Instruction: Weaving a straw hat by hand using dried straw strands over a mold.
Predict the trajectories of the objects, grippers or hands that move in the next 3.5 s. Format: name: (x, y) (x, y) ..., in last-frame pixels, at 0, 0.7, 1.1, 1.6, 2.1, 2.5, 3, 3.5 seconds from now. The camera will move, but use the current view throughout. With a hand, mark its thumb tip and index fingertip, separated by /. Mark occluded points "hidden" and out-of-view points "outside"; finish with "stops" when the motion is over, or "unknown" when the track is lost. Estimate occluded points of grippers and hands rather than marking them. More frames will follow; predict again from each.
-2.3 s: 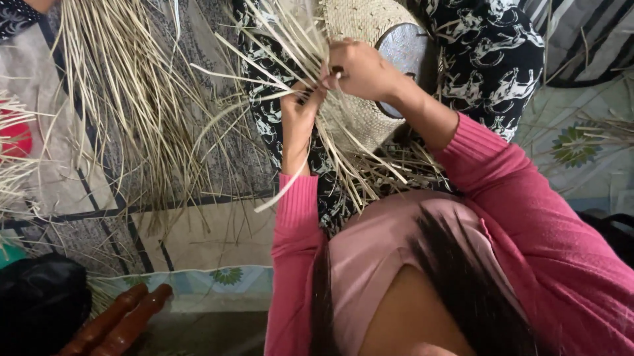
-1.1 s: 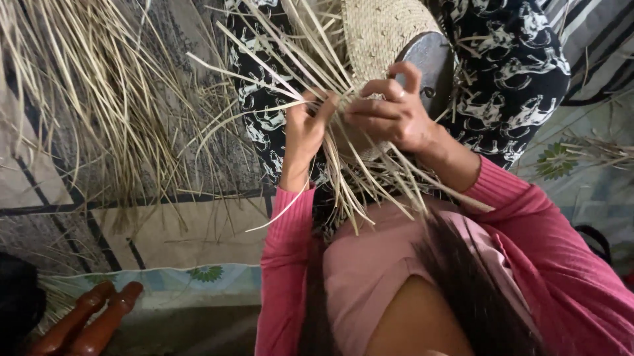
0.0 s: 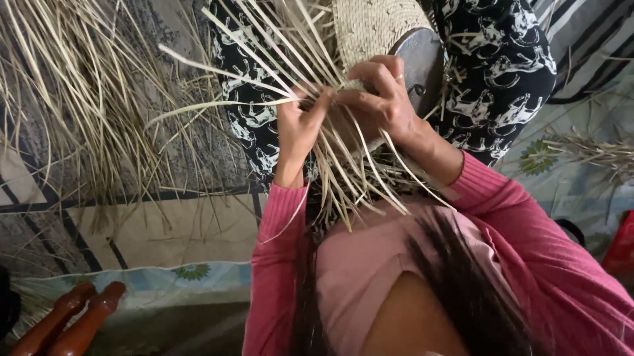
right hand: (333, 100)/(335, 93) (337, 71)/(343, 70) (332, 96)/(338, 97) (354, 98)/(346, 78) (355, 89)/(355, 92) (346, 75)/(353, 73) (341, 91)/(351, 77) (336, 85)/(346, 85)

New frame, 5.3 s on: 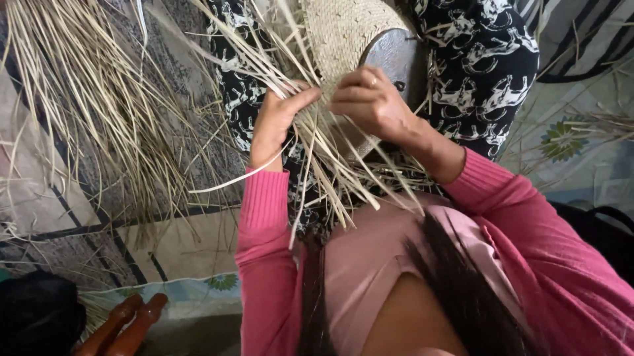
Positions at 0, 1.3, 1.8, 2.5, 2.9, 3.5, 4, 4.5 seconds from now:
partly woven straw hat on its mold: (352, 67) (349, 68) (341, 65) (359, 57) (338, 52) (334, 87) (320, 84) (315, 85)
left hand: (317, 94)/(316, 93) (317, 96)/(322, 93) (323, 94)/(310, 86) (318, 34)/(319, 2) (275, 65)/(281, 55) (250, 140)/(242, 142) (318, 156)/(322, 150) (261, 109)/(265, 109)
right hand: (332, 105)/(329, 98) (338, 123)/(340, 128) (311, 96)/(307, 85) (265, 178)/(262, 181) (310, 139)/(300, 123) (320, 173)/(310, 166) (306, 168)/(298, 150) (322, 175)/(301, 161)

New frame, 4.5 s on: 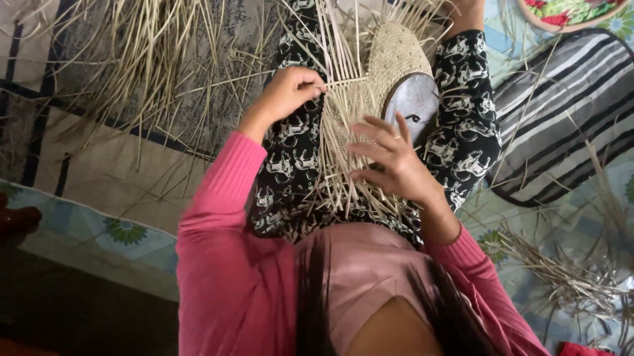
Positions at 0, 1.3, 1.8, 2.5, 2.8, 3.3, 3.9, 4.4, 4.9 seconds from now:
left hand: (317, 94)/(321, 96) (327, 103)/(329, 103) (325, 96)/(321, 90) (328, 96)/(330, 98) (332, 96)/(332, 99) (336, 101)/(337, 100) (329, 100)/(332, 96) (330, 99)/(332, 98) (334, 99)/(339, 96)
right hand: (351, 171)/(345, 149) (324, 105)/(324, 99) (331, 115)/(327, 107) (354, 106)/(349, 88) (353, 97)/(348, 83) (378, 108)/(385, 69) (343, 98)/(346, 90) (333, 118)/(337, 102) (342, 78)/(348, 82)

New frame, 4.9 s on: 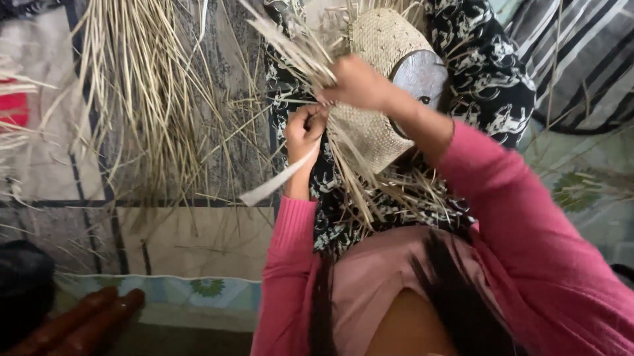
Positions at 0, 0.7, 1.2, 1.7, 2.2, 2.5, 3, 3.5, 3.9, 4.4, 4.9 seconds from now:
left hand: (326, 116)/(328, 112) (317, 108)/(323, 105) (322, 108)/(324, 112) (329, 110)/(328, 108) (326, 108)/(328, 109) (322, 107)/(324, 107) (328, 108)/(325, 110) (328, 106)/(331, 106) stops
right hand: (326, 93)/(333, 94) (324, 104)/(331, 93) (321, 86)/(322, 86) (323, 93)/(337, 92) (328, 96)/(330, 95) (333, 110)/(327, 103) (323, 83)/(328, 74) (325, 104)/(336, 98) (337, 83)/(336, 83) (330, 94)/(332, 88) (330, 79)/(343, 85)

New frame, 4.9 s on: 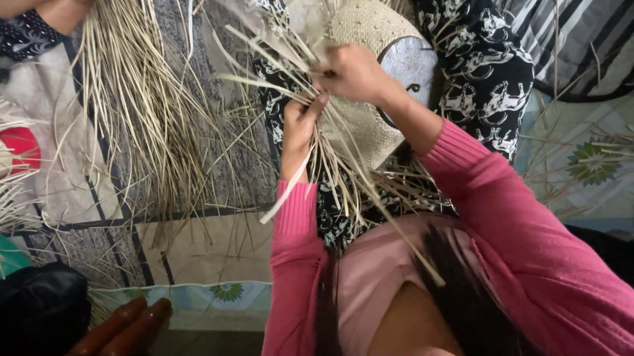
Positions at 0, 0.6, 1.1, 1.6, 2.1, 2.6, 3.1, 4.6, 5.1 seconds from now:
left hand: (325, 102)/(324, 106) (319, 98)/(325, 92) (322, 98)/(319, 107) (325, 95)/(326, 100) (324, 95)/(329, 90) (331, 101)/(327, 102) (333, 97)/(332, 92) (342, 105)/(340, 84) (339, 103)/(334, 89)
right hand: (321, 77)/(334, 81) (322, 98)/(333, 92) (325, 72)/(330, 76) (322, 79)/(326, 78) (325, 89)/(327, 93) (327, 81)/(322, 77) (330, 77)/(327, 73) (336, 73)/(335, 76) (340, 91)/(342, 85)

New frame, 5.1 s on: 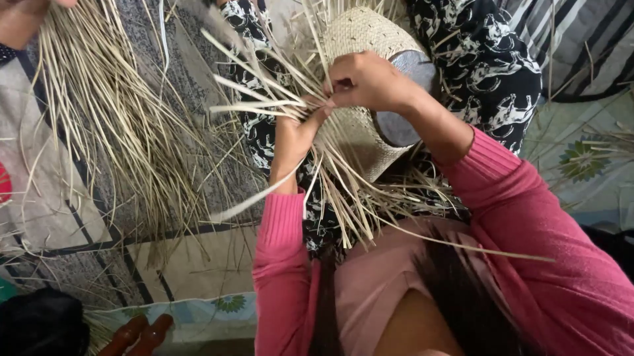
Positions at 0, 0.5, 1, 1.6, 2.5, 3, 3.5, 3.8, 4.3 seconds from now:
partly woven straw hat on its mold: (365, 93) (362, 89) (362, 93) (358, 93) (366, 102) (366, 101) (340, 109) (333, 116) (348, 106)
left hand: (330, 111)/(324, 97) (333, 109)/(330, 109) (337, 113)/(332, 102) (330, 115)/(326, 113) (341, 110)/(319, 94) (319, 105)/(303, 97) (173, 212)/(196, 190) (254, 130)/(250, 127) (292, 121)/(286, 126)
right hand: (331, 100)/(333, 93) (362, 147)/(338, 124) (316, 80)/(323, 75) (349, 143)/(351, 145) (308, 134)/(310, 129) (316, 206)/(310, 192) (348, 215)/(342, 209) (392, 210)/(378, 200) (399, 151)/(395, 149)

